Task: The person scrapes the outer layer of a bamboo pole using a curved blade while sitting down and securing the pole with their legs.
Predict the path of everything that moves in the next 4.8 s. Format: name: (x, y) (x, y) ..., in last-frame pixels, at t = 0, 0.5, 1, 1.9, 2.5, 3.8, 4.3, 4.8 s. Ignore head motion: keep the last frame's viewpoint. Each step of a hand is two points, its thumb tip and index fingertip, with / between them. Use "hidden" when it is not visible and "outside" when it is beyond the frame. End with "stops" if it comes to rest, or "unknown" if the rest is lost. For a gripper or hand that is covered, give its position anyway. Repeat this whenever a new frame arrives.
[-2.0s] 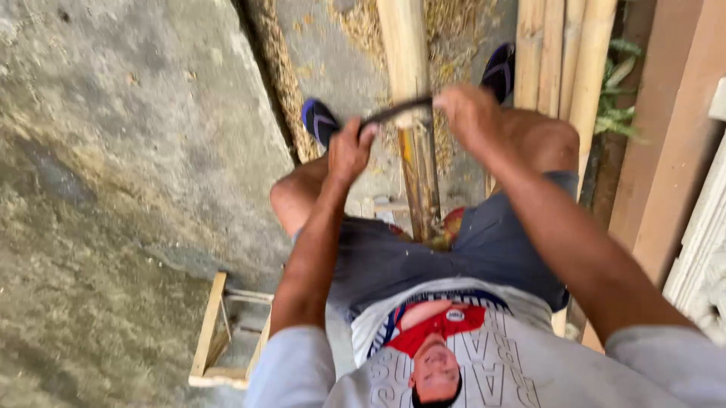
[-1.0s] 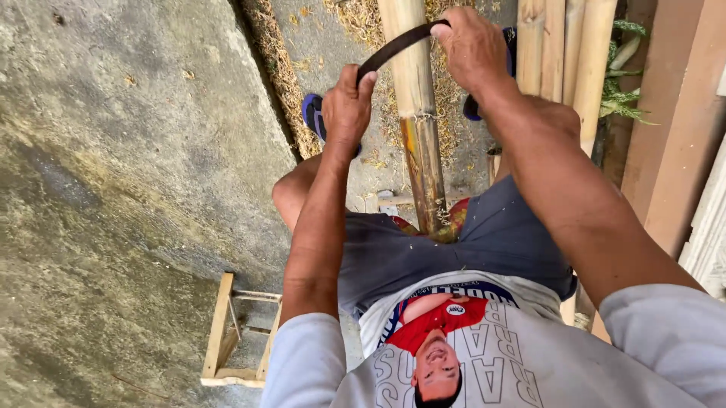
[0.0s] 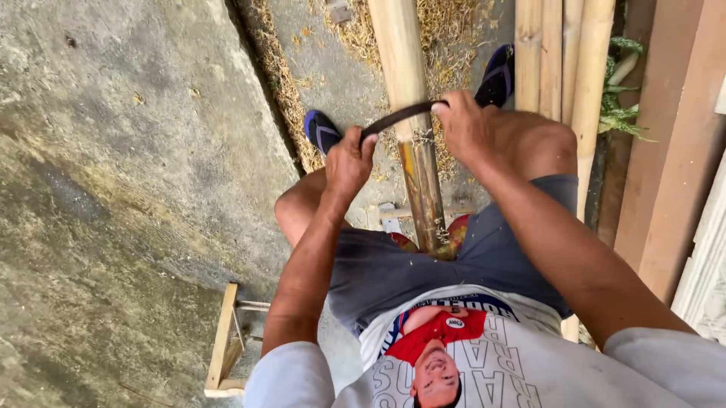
curved dark blade: (397, 117) (393, 93) (387, 59) (400, 110) (401, 99) (421, 97) (416, 92) (422, 89)
left hand: (374, 126)/(363, 131) (368, 110)/(361, 119) (366, 83)/(357, 89) (380, 124)/(370, 126) (378, 120)/(372, 123) (394, 115)/(387, 120) (387, 121)/(381, 123) (386, 104)/(380, 106)
right hand: (434, 99)/(444, 95) (432, 80)/(442, 81) (430, 59)/(441, 60) (448, 101)/(456, 101) (444, 96)/(450, 88) (401, 182)/(434, 159) stops

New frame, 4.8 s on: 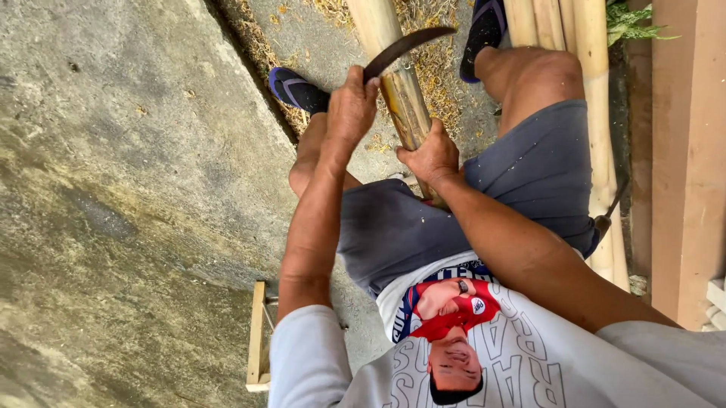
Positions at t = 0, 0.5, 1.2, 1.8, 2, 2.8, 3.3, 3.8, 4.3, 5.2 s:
curved dark blade: (400, 46) (403, 58) (398, 50) (365, 28) (390, 43) (366, 29) (390, 22) (380, 18) (390, 55) (394, 33)
left hand: (366, 72)/(361, 76) (369, 76)/(363, 79) (363, 73)/(362, 80) (360, 70)/(360, 78) (363, 74)/(362, 82) (358, 71)/(357, 79) (373, 72)/(370, 80) (374, 71)/(374, 76) (386, 82)/(381, 90) (370, 63)/(364, 71)

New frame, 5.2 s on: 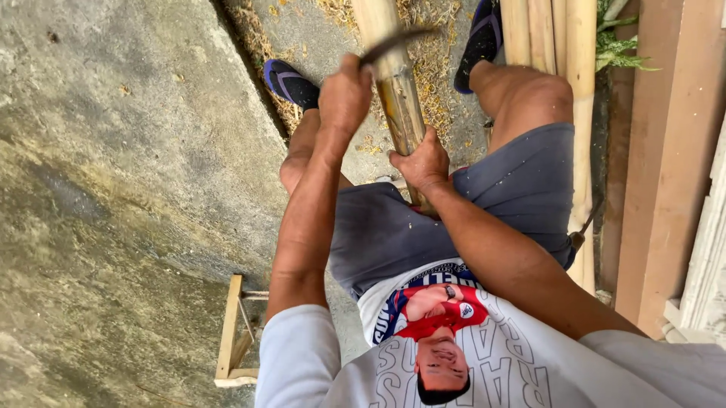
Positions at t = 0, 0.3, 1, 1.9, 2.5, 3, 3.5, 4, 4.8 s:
curved dark blade: (392, 42) (384, 29) (393, 59) (390, 50) (409, 70) (380, 37) (399, 50) (401, 53) (396, 84)
left hand: (367, 68)/(360, 76) (367, 72)/(359, 78) (367, 82)/(361, 91) (366, 75)/(365, 83) (391, 91)/(385, 99) (366, 64)/(358, 77) (373, 75)/(368, 85) (378, 78)/(369, 89) (368, 111)/(363, 113)
right hand: (391, 156)/(427, 127) (390, 155)/(428, 128) (395, 160)/(429, 132) (397, 156)/(433, 127) (398, 154)/(430, 127) (395, 156)/(431, 126) (393, 157)/(430, 127) (394, 158)/(430, 129) (441, 107)/(446, 93)

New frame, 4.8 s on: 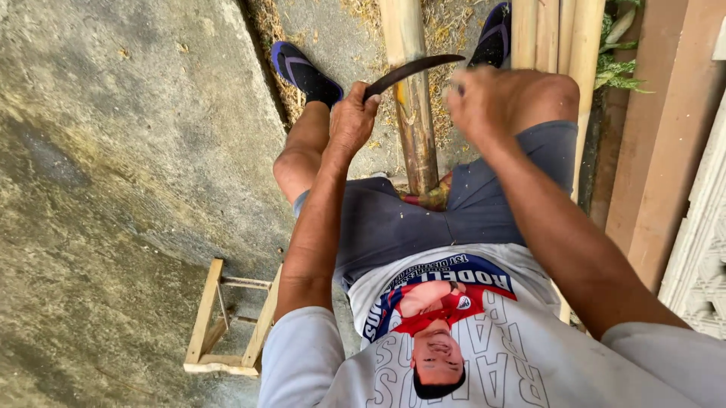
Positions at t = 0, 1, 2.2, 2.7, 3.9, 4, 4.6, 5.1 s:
curved dark blade: (406, 70) (396, 100) (387, 83) (402, 140) (394, 144) (389, 110) (386, 82) (390, 86)
left hand: (377, 94)/(371, 96) (379, 118)/(365, 121) (366, 106)/(358, 116) (377, 145)/(371, 143) (375, 158)/(372, 160) (369, 128)/(368, 132) (368, 108)/(364, 116) (370, 113)/(362, 122)
right hand: (447, 98)/(452, 86) (451, 84)/(453, 97) (431, 69)/(435, 71) (448, 137)/(450, 141) (443, 140)/(446, 147) (435, 89)/(435, 96) (429, 65)/(437, 77) (434, 68)/(440, 77)

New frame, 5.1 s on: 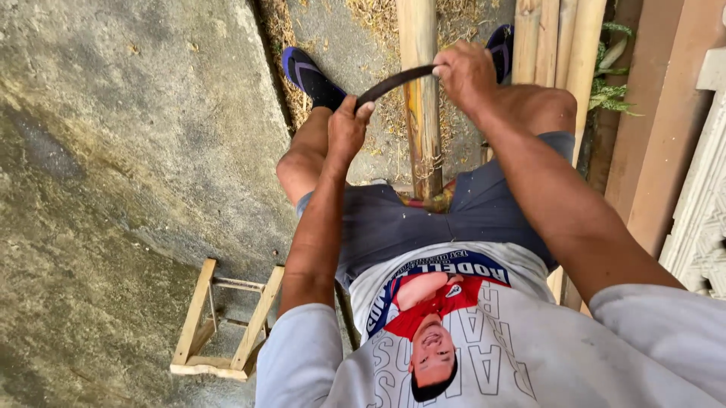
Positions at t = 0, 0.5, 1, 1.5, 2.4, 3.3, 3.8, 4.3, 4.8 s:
curved dark blade: (394, 82) (394, 83) (395, 82) (398, 75) (394, 103) (393, 82) (389, 73) (390, 107) (394, 129)
left hand: (373, 106)/(365, 116) (375, 108)/(368, 116) (378, 105)/(370, 113) (378, 102)/(367, 106) (376, 124)/(365, 125) (371, 103)/(361, 105) (368, 93)/(358, 96) (370, 121)/(359, 124) (374, 139)/(368, 139)
right hand: (436, 67)/(441, 76) (438, 74)/(442, 84) (438, 63)/(439, 70) (440, 61)/(442, 68) (438, 90)/(441, 101) (442, 71)/(443, 83) (436, 62)/(438, 70) (437, 91)/(441, 101) (439, 120)/(443, 134)

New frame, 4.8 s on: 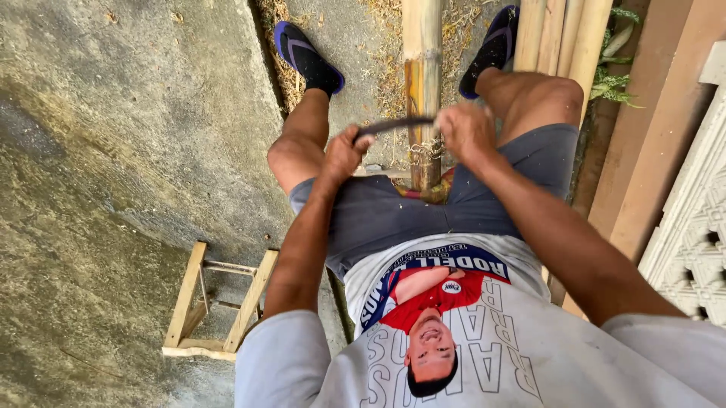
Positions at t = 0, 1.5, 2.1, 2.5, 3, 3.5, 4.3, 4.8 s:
curved dark blade: (395, 124) (401, 43) (403, 46) (402, 63) (344, 53) (342, 64) (349, 78) (362, 76)
partly scraped bamboo pole: (422, 45) (424, 42) (413, 25) (402, 32) (419, 20) (426, 19) (432, 51) (433, 58)
left hand: (374, 133)/(367, 133) (373, 81)/(366, 89) (375, 70)/(362, 68) (373, 82)/(362, 77) (343, 105)/(343, 108) (346, 108)/(343, 109) (350, 116)/(348, 118) (358, 119)/(357, 122)
right hand: (442, 116)/(446, 130) (407, 127)/(433, 108) (415, 141)/(430, 132) (415, 137)/(423, 134) (434, 102)/(446, 108) (436, 110)/(448, 113) (404, 135)/(446, 108) (414, 153)/(447, 120)

